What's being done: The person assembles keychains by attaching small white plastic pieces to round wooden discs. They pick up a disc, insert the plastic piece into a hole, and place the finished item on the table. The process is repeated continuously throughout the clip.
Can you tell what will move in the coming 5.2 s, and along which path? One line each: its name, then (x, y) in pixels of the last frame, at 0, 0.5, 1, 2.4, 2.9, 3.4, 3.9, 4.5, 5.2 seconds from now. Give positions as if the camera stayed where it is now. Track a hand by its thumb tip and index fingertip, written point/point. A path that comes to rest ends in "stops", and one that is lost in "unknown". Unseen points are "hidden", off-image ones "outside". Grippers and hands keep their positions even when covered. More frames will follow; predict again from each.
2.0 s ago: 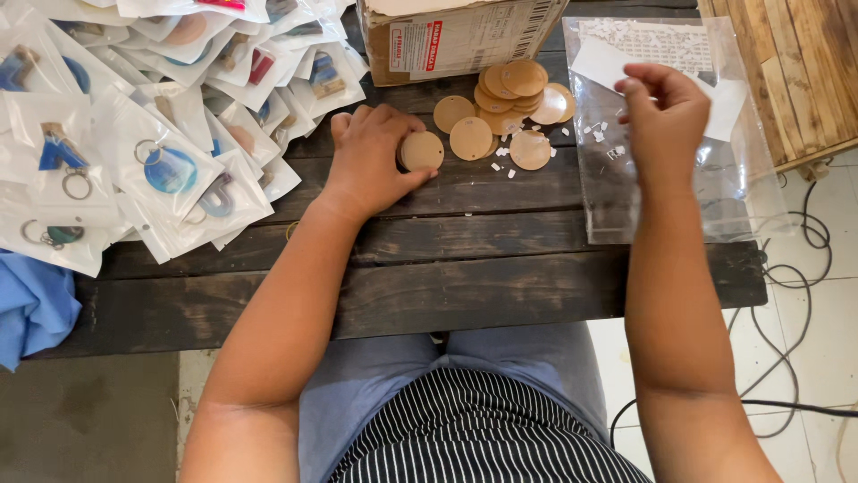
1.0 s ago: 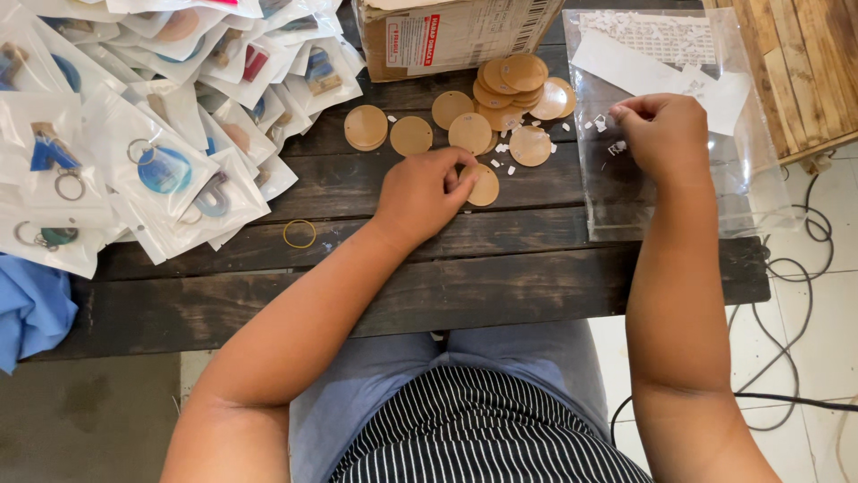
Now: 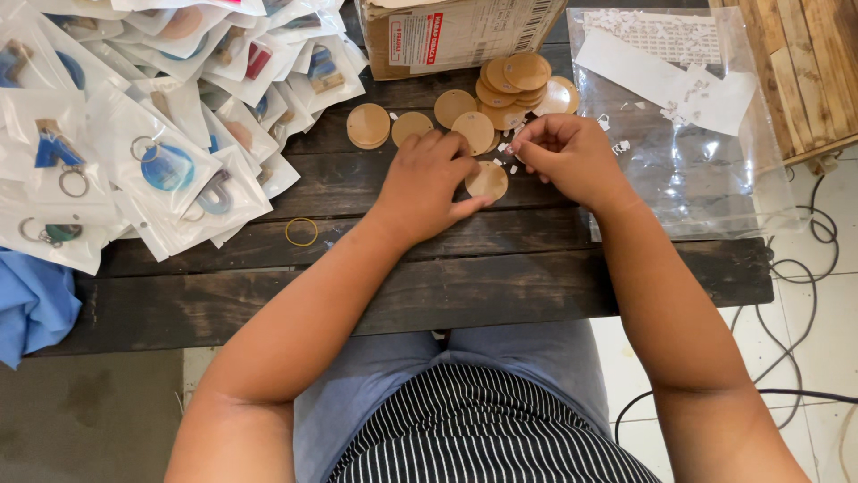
small white plastic piece: (508, 149) (493, 168) (486, 164) stops
left hand: (488, 198)/(475, 173) (488, 173)/(488, 164) (482, 172)/(484, 160) (479, 164)/(476, 155) (480, 161)/(479, 152) (481, 166)/(478, 157) (483, 167)/(478, 158) (482, 158)/(482, 149) (483, 161)/(482, 151)
right hand: (517, 151)/(516, 145) (496, 174)/(497, 162) (491, 166)/(495, 135) (489, 162)/(484, 153) (491, 161)/(486, 156) (488, 165)/(484, 155) (488, 166)/(486, 159) (494, 159)/(489, 153) (491, 160)/(491, 156)

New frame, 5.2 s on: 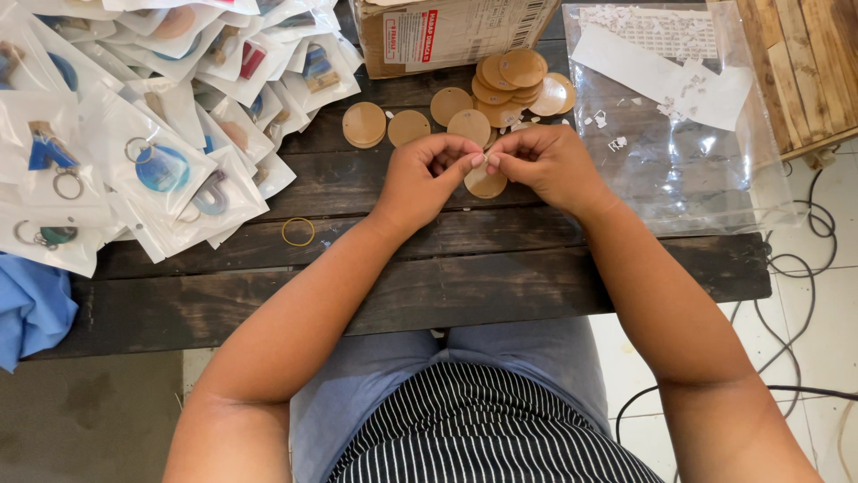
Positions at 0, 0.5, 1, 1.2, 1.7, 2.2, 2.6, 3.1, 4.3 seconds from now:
small white plastic piece: (484, 160) (481, 164) (483, 160) (486, 158) (486, 156) (468, 149) (472, 150) (475, 153) (479, 154)
right hand: (488, 158)/(487, 154) (485, 164)/(484, 157) (485, 163)/(486, 157) (488, 161)/(490, 155) (488, 161)/(491, 154) (546, 141)/(550, 133) (518, 157)/(523, 151) (485, 162)/(485, 150) (488, 153)/(490, 148)

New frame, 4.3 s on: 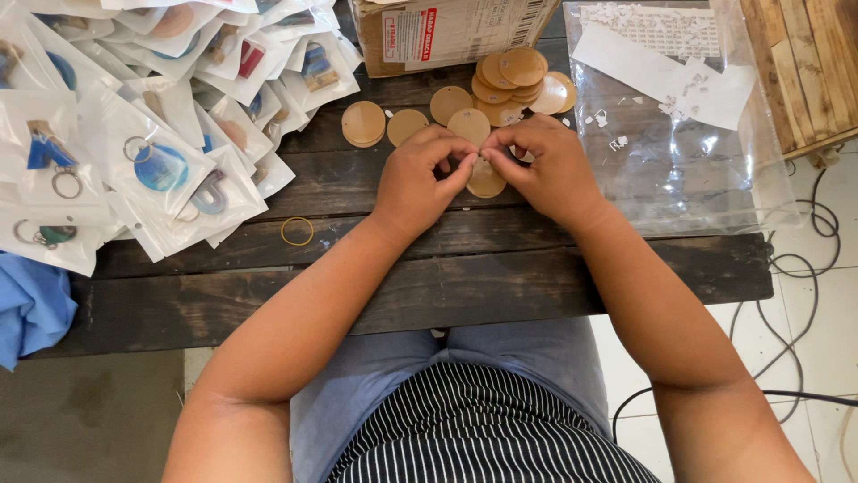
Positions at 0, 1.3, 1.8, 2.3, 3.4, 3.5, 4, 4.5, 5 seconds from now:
round tan disc: (485, 178) (476, 154) (469, 146) stops
small white plastic piece: (479, 153) (486, 148) (476, 163) (473, 161) (471, 160) (472, 160) (467, 164) stops
left hand: (471, 154)/(474, 148) (463, 157)/(458, 141) (454, 148)/(451, 134) (453, 146)/(449, 133) (453, 146)/(449, 133) (452, 145)/(448, 132) (463, 164)/(446, 130) stops
right hand: (488, 152)/(490, 148) (493, 150)/(493, 151) (482, 166)/(483, 158) (478, 163)/(480, 158) (475, 164)/(480, 159) (475, 164)/(480, 160) (472, 167)/(479, 164) (482, 170)/(480, 166) (484, 161)/(493, 144)

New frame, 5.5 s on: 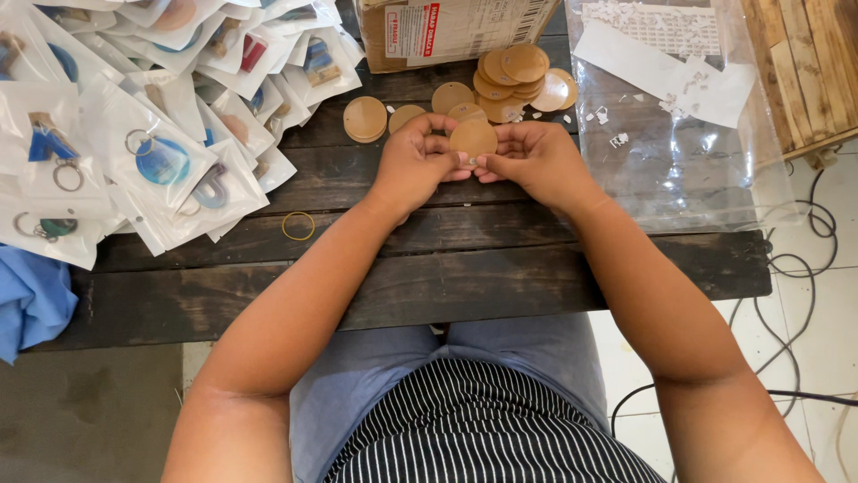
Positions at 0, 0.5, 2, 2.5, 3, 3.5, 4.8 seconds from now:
left hand: (463, 157)/(457, 129) (461, 153)/(465, 132) (461, 153)/(460, 134) (462, 150)/(460, 132) (474, 155)/(471, 140) (472, 159)/(473, 147) (457, 147)/(471, 135)
right hand: (480, 164)/(477, 142) (480, 166)/(483, 143) (478, 167)/(482, 145) (476, 166)/(483, 142) (484, 150)/(481, 128) (476, 160)/(474, 132) (488, 147)/(483, 127)

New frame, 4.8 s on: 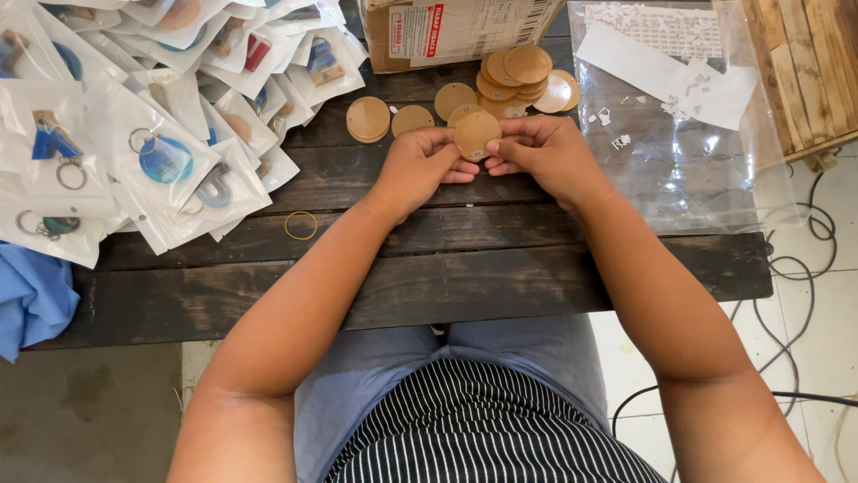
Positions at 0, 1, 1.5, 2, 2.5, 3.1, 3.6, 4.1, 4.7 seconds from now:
round tan disc: (477, 136) (503, 68) stops
round tan disc: (413, 123) (416, 132) (475, 165) (478, 168) (486, 177) stops
small white plastic piece: (618, 144) (618, 144) (618, 144) (615, 142) (607, 111) (547, 105) (485, 149) stops
left hand: (459, 147)/(473, 136) (430, 154)/(407, 115) (466, 170)/(469, 146) (475, 190)/(476, 159) (495, 202)/(459, 179) (488, 171)/(485, 164) (482, 157)/(482, 149) stops
right hand: (490, 147)/(486, 128) (563, 85)/(563, 72) (644, 112)/(641, 106) (617, 146)/(628, 144) (612, 110)/(615, 113) (555, 120)/(553, 103) (494, 153)/(492, 126) (498, 151)/(495, 143) (493, 151)/(487, 146)

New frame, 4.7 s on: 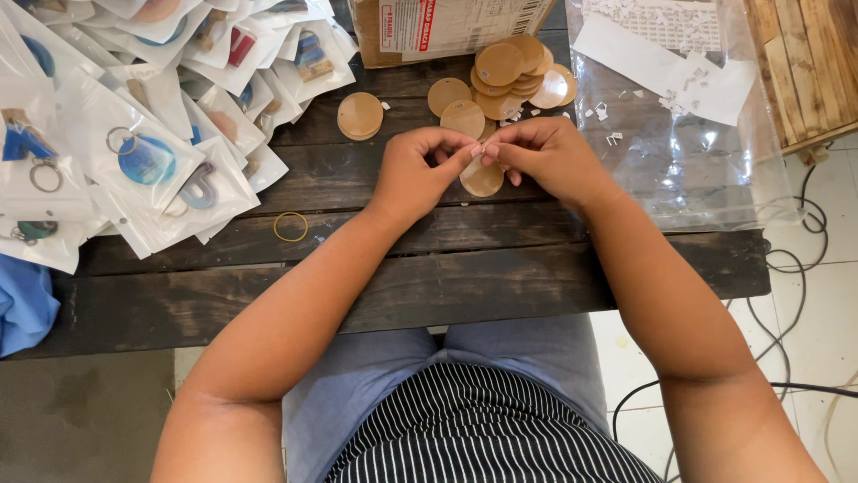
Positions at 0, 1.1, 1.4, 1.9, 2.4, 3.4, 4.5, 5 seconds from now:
round tan disc: (481, 176) (481, 176) (481, 176) (481, 176) (481, 176) (481, 176) (482, 172) (476, 157)
small white plastic piece: (479, 150) (483, 152) (487, 150) (471, 142) (478, 143) (476, 142) (502, 128) (487, 137)
left hand: (474, 153)/(474, 144) (479, 155)/(475, 146) (484, 157)/(482, 147) (468, 146)/(471, 146) (472, 146)/(470, 141) (473, 148)/(471, 142) (479, 188)/(476, 148) (463, 154)/(466, 139)
right hand: (488, 150)/(483, 145) (491, 154)/(489, 147) (489, 153)/(490, 146) (564, 117)/(553, 112) (484, 153)/(484, 140) (487, 141)/(486, 132) (507, 130)/(510, 129) (491, 138)/(492, 135)

